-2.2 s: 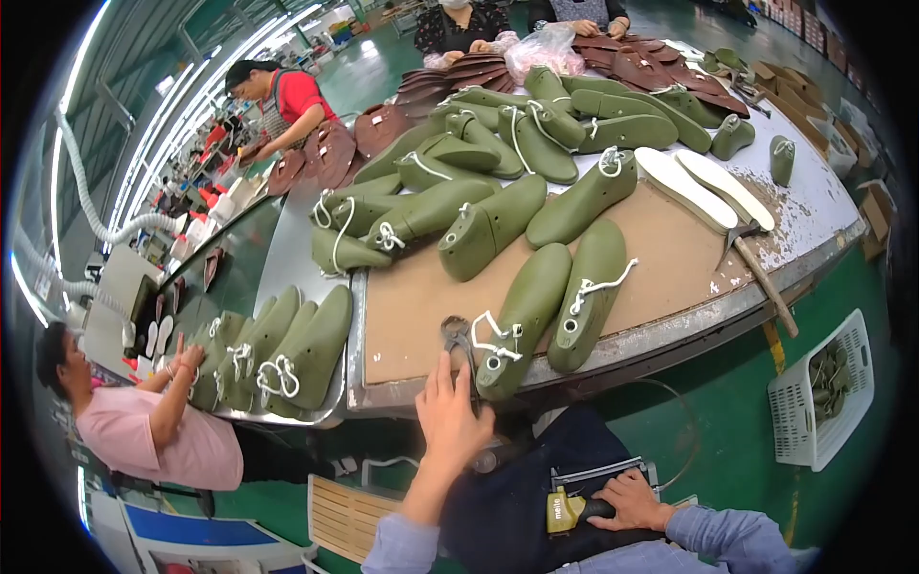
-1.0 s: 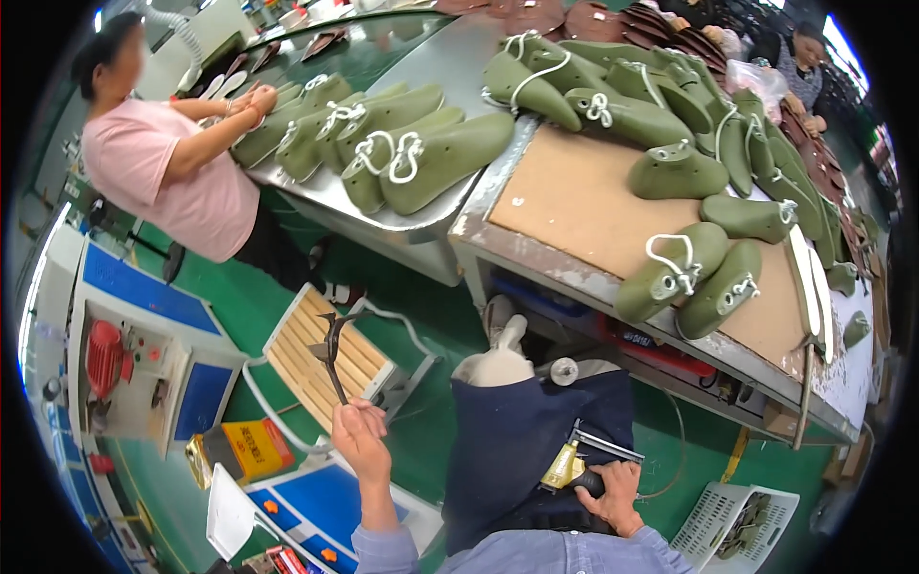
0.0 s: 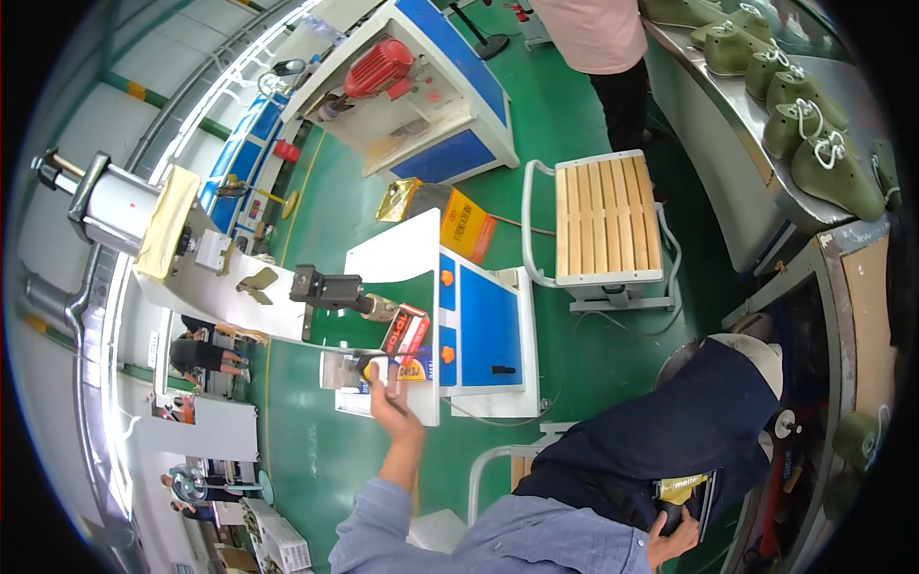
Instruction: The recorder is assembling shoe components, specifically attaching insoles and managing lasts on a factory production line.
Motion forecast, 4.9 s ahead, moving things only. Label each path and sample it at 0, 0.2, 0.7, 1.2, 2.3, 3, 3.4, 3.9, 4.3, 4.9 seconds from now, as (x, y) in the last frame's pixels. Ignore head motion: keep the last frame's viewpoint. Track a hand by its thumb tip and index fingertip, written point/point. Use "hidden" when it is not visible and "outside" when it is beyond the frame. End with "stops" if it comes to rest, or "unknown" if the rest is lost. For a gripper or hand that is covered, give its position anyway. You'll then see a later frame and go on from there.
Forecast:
yellow pneumatic staple gun: (681, 495) (684, 495) (685, 488) (659, 488) (680, 502) stops
green shoe last: (854, 442) (854, 442) (854, 442) (854, 442) (859, 447) (860, 371) (858, 243) (878, 250) (868, 247) (868, 247)
green shoe last: hidden hidden hidden hidden hidden (849, 433) (858, 299) (877, 308) (873, 317) (868, 298)
left hand: (374, 379)/(374, 361) (353, 388)/(362, 378) (396, 361)/(398, 376) (513, 306)/(506, 299) (822, 470)/(851, 415) (820, 414)/(851, 354) (840, 262)/(833, 222) (845, 349)/(868, 288) (842, 344)/(864, 295) (843, 307)/(863, 251)
right hand: (666, 510)/(687, 508) (671, 509)/(689, 508) (640, 475)/(660, 463) (644, 507)/(665, 506) unknown

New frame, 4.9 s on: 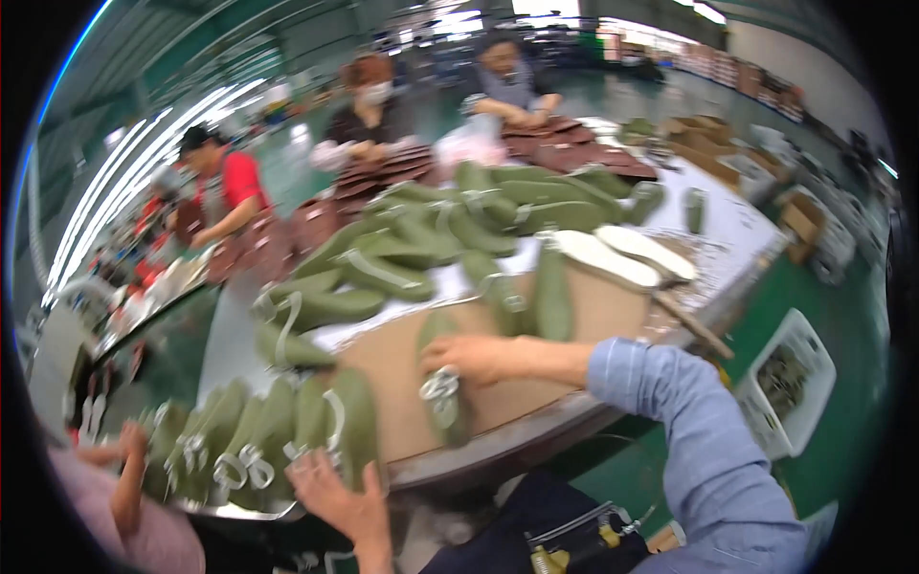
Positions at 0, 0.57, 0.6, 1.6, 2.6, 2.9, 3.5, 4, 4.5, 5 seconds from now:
yellow pneumatic staple gun: (564, 552) (564, 552) (564, 552) (564, 552) (564, 552) (564, 552) (565, 550) (559, 561) (635, 497) (611, 531)
green shoe last: (444, 376) (462, 383) (461, 383) (465, 390) (516, 496) (522, 537) outside outside (513, 561) (513, 560)
white insole: (603, 258) (603, 259) (602, 256) (612, 259) (522, 456) (498, 553) outside outside (512, 566) (511, 563)
left hand: (367, 471)/(318, 455) (477, 423)/(444, 384) (476, 424)/(444, 385) (474, 420)/(440, 380) (529, 539)/(481, 506) outside outside outside (552, 552)/(520, 525) (545, 550)/(516, 528)
right hand: (458, 381)/(426, 372) (638, 289)/(638, 269) (638, 286)/(637, 264) (647, 298)/(655, 294) (541, 540)/(552, 487) (576, 548)/(556, 532) (585, 568)/(577, 538) (595, 569)/(567, 555) (646, 515)/(637, 519) (638, 538)/(615, 531)

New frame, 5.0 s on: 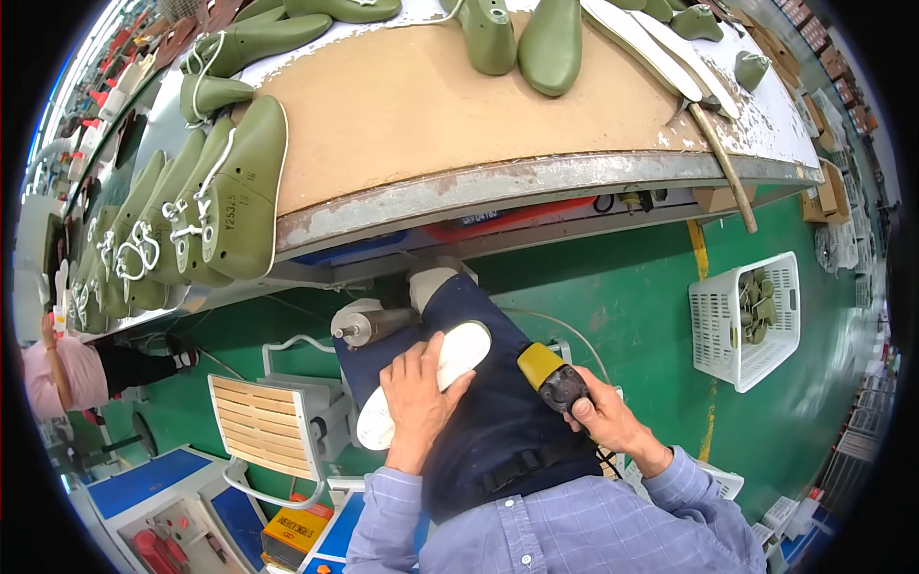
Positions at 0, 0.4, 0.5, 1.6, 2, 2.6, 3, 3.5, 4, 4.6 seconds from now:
yellow pneumatic staple gun: (551, 377) (519, 393) (515, 394) (465, 436) (500, 399) (484, 405) (493, 401) stops
green shoe last: (425, 385) (427, 384) (427, 385) (434, 371) (437, 381) (292, 174) (304, 145) stops
green shoe last: (551, 43) (551, 43) (551, 43) (551, 43) (551, 43) (551, 43) (551, 43) (561, 77) (507, 164) (463, 144)
left hand: (469, 376)/(438, 337) (469, 373)/(441, 334) (468, 374)/(443, 334) (431, 433)/(377, 401) (463, 387)/(434, 336) (297, 248)/(225, 238) (305, 215)/(248, 188) (429, 290)/(401, 245) (548, 188)/(517, 126) (479, 201)/(474, 114)
right hand: (584, 407)/(555, 377) (534, 435)/(526, 371) (529, 436)/(519, 368) (467, 482)/(456, 425) (508, 440)/(502, 391) (507, 398)/(503, 378) (564, 47)/(588, 45) (536, 63)/(549, 36) (691, 68)/(698, 58) (699, 104)/(719, 91)

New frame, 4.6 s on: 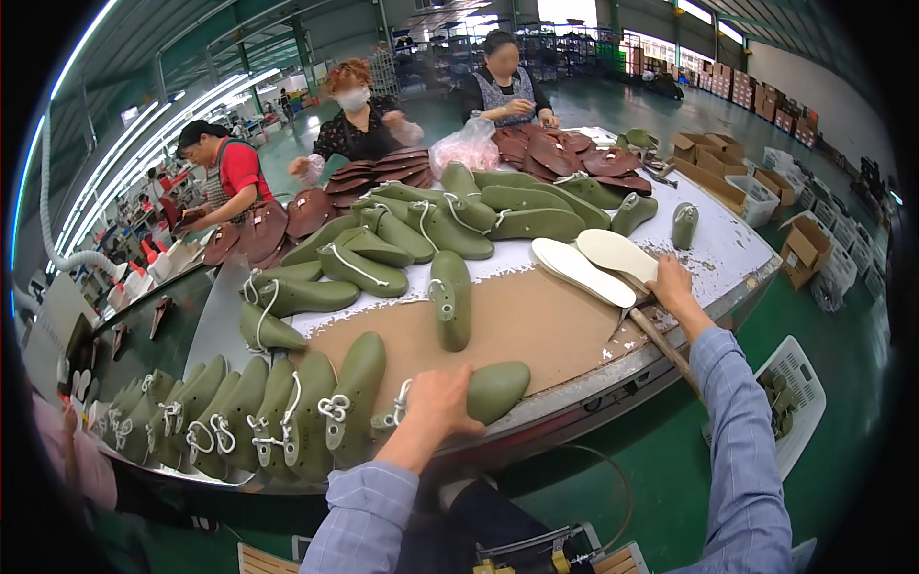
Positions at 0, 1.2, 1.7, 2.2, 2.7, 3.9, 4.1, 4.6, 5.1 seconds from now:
yellow pneumatic staple gun: (517, 563) (517, 563) (517, 563) (517, 563) hidden outside outside (526, 547) (490, 568)
green shoe last: (459, 397) (459, 398) (460, 398) (489, 437) hidden (430, 551) (437, 549) stops
white insole: (620, 257) (483, 241) (570, 304) (517, 411) outside (428, 553) (435, 550) stops
left hand: (477, 432)/(466, 370) (488, 427)/(466, 370) (489, 422)/(468, 368) (512, 449)/(461, 403) (483, 570)/(428, 542) (477, 554)/(457, 520) stops
right hand: (645, 287)/(659, 264) (512, 280)/(512, 269) (596, 350)/(581, 327) (492, 512)/(515, 452) (475, 562)/(447, 553) (519, 571)/(510, 546) outside/(503, 571) (546, 572)/(538, 538) outside/(511, 555)

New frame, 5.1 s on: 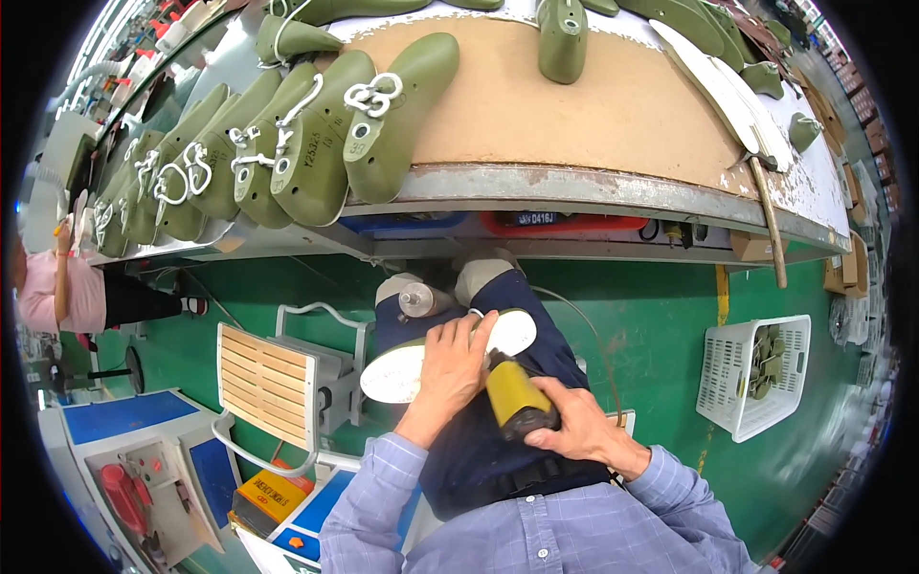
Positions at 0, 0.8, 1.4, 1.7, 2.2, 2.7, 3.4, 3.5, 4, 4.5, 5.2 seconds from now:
yellow pneumatic staple gun: (517, 397) (416, 433) (479, 430) (495, 448) (495, 448) (495, 448) hidden hidden hidden hidden hidden
green shoe last: (448, 349) (463, 340) (465, 339) (556, 385) (465, 106) stops
green shoe last: outside outside outside outside outside outside (355, 24) (371, 24) (421, 7) (205, 36) hidden
white insole: (448, 357) (465, 353) (468, 351) (558, 426) hidden hidden hidden hidden hidden hidden hidden
left hand: (489, 363)/(491, 314) (425, 395)/(397, 357) (451, 378)/(421, 325) (476, 417)/(486, 398) (532, 362)/(510, 301) (315, 140)/(272, 96) (336, 51)/(355, 10) (343, 54)/(367, 10) (389, 45)/outside (115, 53)/(179, 2) (187, 360)/(169, 268)
right hand: (522, 440)/(532, 381) (461, 464)/(460, 398) (521, 433)/(524, 387) (643, 347)/(568, 367) (489, 140)/(503, 89) (561, 78)/(570, 64) (560, 149)/(572, 121) (563, 147)/(575, 122) (552, 143)/(564, 121) (713, 107)/(728, 97) (699, 121)/(709, 111)

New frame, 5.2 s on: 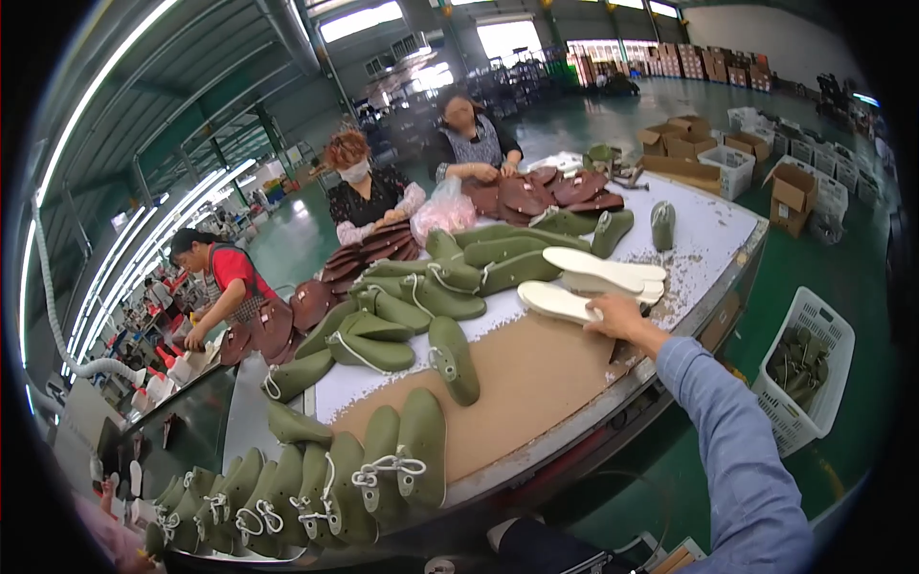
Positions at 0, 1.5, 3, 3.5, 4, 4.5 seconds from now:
yellow pneumatic staple gun: hidden hidden (585, 567) outside outside outside
white insole: (563, 303) hidden outside outside outside outside
left hand: outside/(277, 572) outside outside/(493, 567) outside/(501, 565) outside outside
right hand: (582, 329)/(586, 310) outside outside outside/(565, 568) outside outside

